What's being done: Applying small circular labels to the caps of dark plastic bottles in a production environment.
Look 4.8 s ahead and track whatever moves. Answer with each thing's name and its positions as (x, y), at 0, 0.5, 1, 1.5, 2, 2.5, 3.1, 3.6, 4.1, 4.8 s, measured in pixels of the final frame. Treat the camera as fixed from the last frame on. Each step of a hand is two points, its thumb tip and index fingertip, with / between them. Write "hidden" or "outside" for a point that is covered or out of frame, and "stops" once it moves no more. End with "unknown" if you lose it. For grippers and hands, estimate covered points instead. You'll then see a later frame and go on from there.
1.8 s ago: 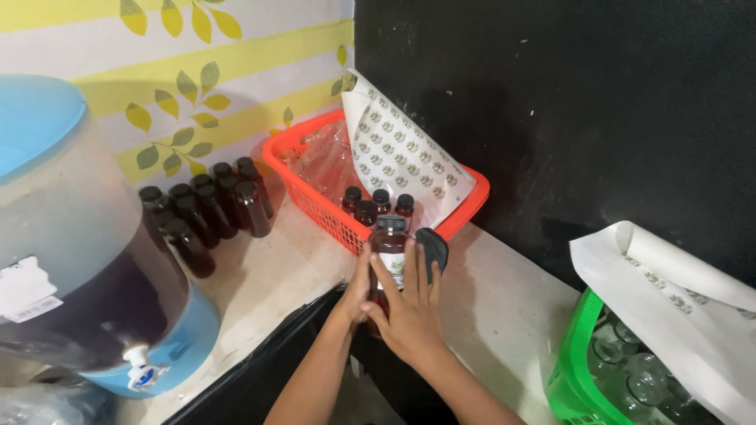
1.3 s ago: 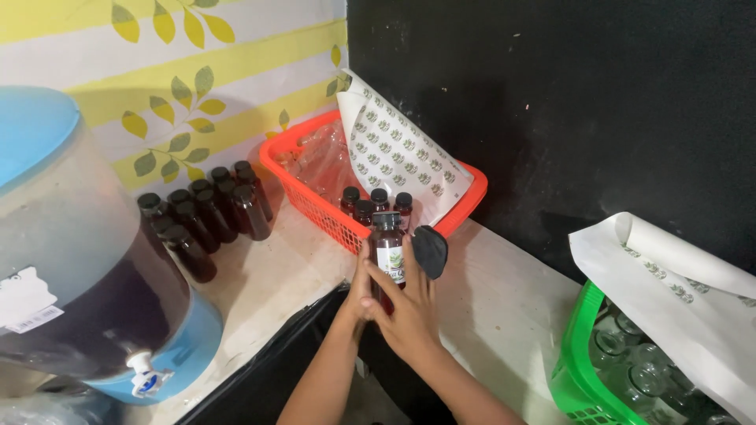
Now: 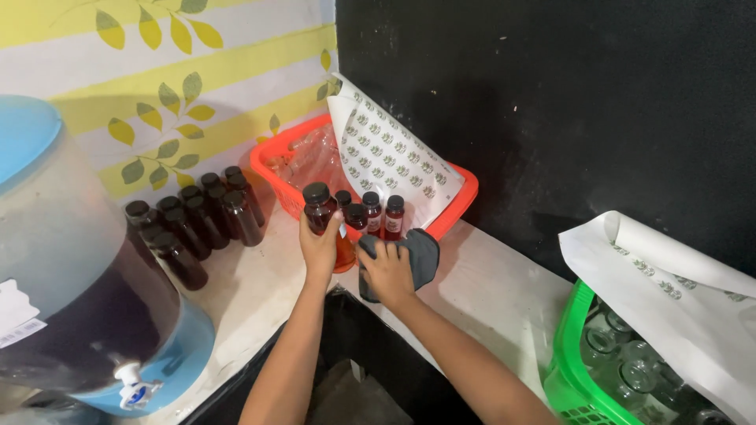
dark bottle with white label: (328, 228) (349, 228) (400, 229) (387, 209) (393, 212) (388, 218) (384, 208) (387, 214) (381, 213) (386, 206)
gray cleaning cloth: (408, 261) (390, 249) (439, 248) (399, 252) (392, 261) (387, 254) (392, 247) (387, 248) (377, 242) (378, 239)
left hand: (341, 212)/(319, 199) (356, 216)/(344, 199) (408, 211)/(408, 203) (388, 193)/(387, 187) (395, 199)/(390, 173) (407, 187)/(407, 183) (402, 183)/(402, 180) (401, 172)/(394, 182) (389, 181)/(393, 185) (410, 180)/(410, 185)
right hand: (365, 271)/(360, 250) (391, 239)/(391, 230) (439, 208)/(435, 201) (396, 228)/(415, 187) (368, 232)/(395, 187) (363, 237)/(392, 198) (411, 190)/(406, 191) (367, 239)/(394, 204) (367, 240)/(396, 207) (368, 219)/(401, 188)

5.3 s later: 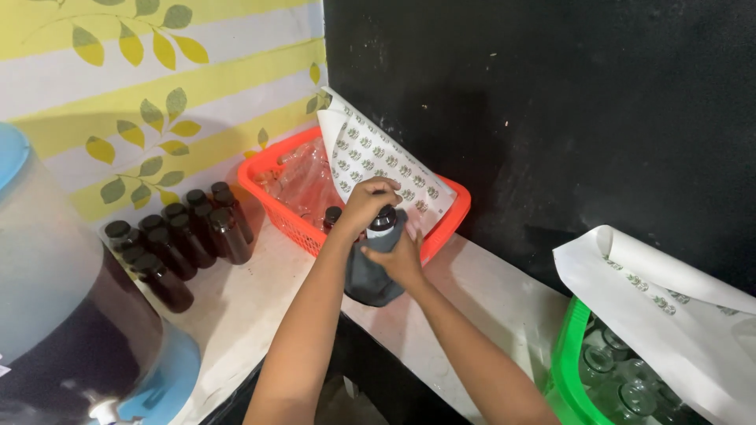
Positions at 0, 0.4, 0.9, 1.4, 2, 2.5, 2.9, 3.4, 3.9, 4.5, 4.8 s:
right hand: (359, 250)/(389, 213) (358, 234)/(383, 196) (362, 265)/(391, 228) (360, 234)/(392, 202) (358, 239)/(393, 209) (363, 252)/(397, 228) (358, 243)/(395, 214) (362, 251)/(377, 214) (373, 273)/(382, 243) (363, 236)/(378, 197) (363, 259)/(383, 217)

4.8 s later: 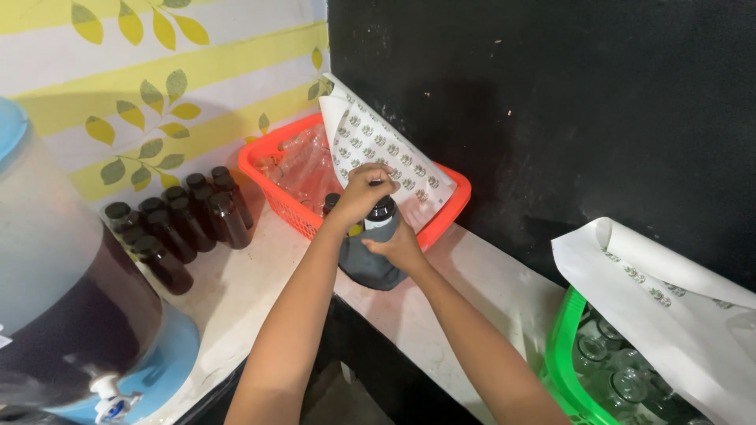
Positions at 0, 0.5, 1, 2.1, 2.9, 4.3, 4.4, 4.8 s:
right hand: (359, 244)/(380, 203) (363, 251)/(382, 209) (354, 228)/(382, 189) (364, 254)/(387, 205) (362, 233)/(380, 199) (361, 245)/(385, 212) (360, 250)/(385, 217) (364, 254)/(382, 226)

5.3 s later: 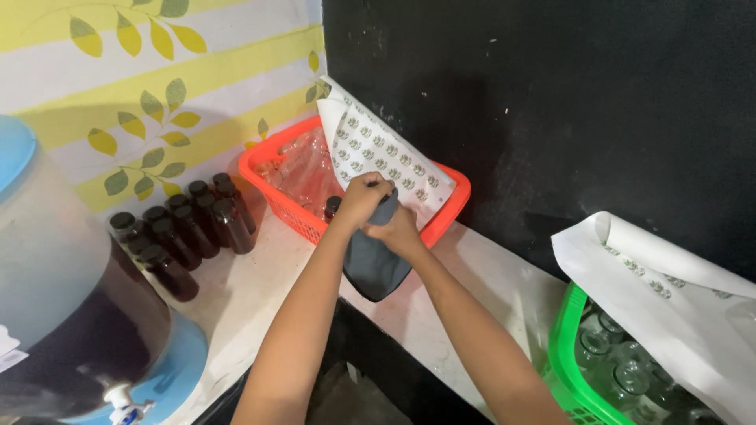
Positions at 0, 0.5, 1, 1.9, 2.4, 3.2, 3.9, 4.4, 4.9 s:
gray cleaning cloth: (376, 251) (378, 258) (380, 253) (379, 254) (379, 268) (376, 259) (377, 253) (374, 256) (378, 265)
right hand: (353, 226)/(376, 197) (361, 244)/(380, 216) (358, 239)/(381, 205) (359, 231)/(382, 200) (363, 259)/(386, 230) (355, 238)/(386, 205) (356, 234)/(379, 193) (353, 239)/(381, 216) (359, 260)/(389, 226)

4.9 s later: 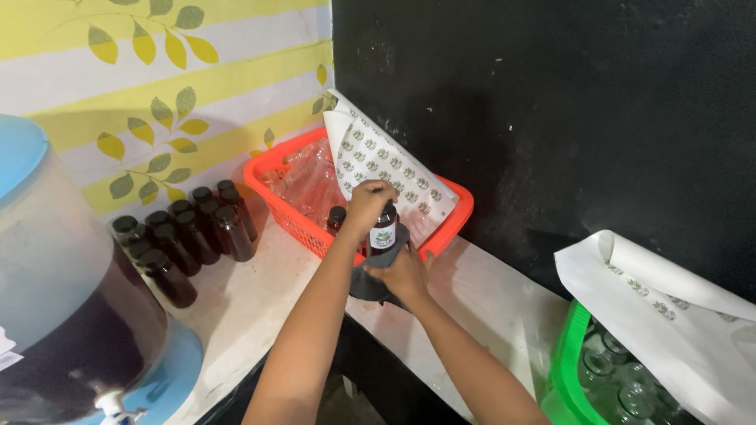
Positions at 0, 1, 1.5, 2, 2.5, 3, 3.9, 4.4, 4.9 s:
gray cleaning cloth: (378, 275) (383, 277) (376, 266) (373, 259) (375, 256) (371, 262) (372, 273) (377, 266) (381, 266)
right hand: (359, 270)/(391, 237) (363, 270)/(389, 233) (363, 254)/(388, 220) (360, 244)/(398, 213) (358, 252)/(411, 235) (352, 244)/(400, 222) (361, 261)/(395, 240) (358, 240)/(385, 208) (369, 248)/(377, 215)

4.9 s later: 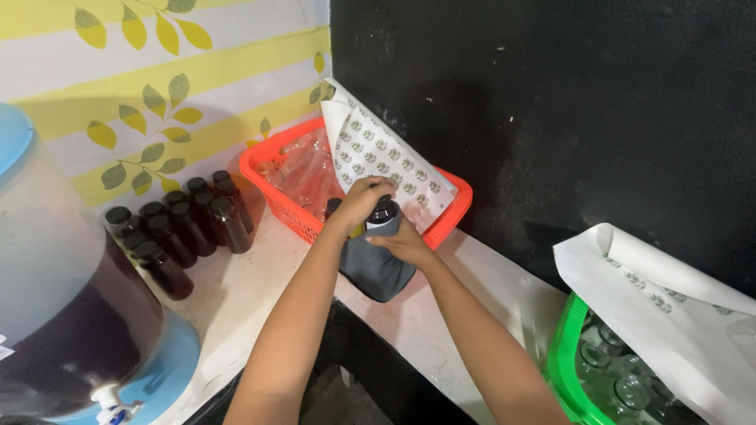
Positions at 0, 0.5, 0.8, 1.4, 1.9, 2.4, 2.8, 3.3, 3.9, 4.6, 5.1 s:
dark bottle with white label: (382, 220) (377, 221) (375, 219) (377, 217) (380, 220) (377, 230) (379, 221) (379, 229) (385, 225) (384, 236) (383, 233)
gray cleaning cloth: (377, 261) (375, 251) (382, 251) (386, 250) (372, 256) (378, 264) (375, 256) (374, 261) (381, 267) (382, 277) (372, 264)
right hand: (365, 242)/(373, 209) (366, 221)/(376, 192) (383, 209)/(388, 192) (389, 206)/(392, 193) (347, 220)/(381, 182) (360, 270)/(390, 244) (348, 240)/(383, 202) (359, 260)/(397, 233) (355, 246)/(390, 211) (364, 265)/(387, 226) (354, 252)/(391, 231)

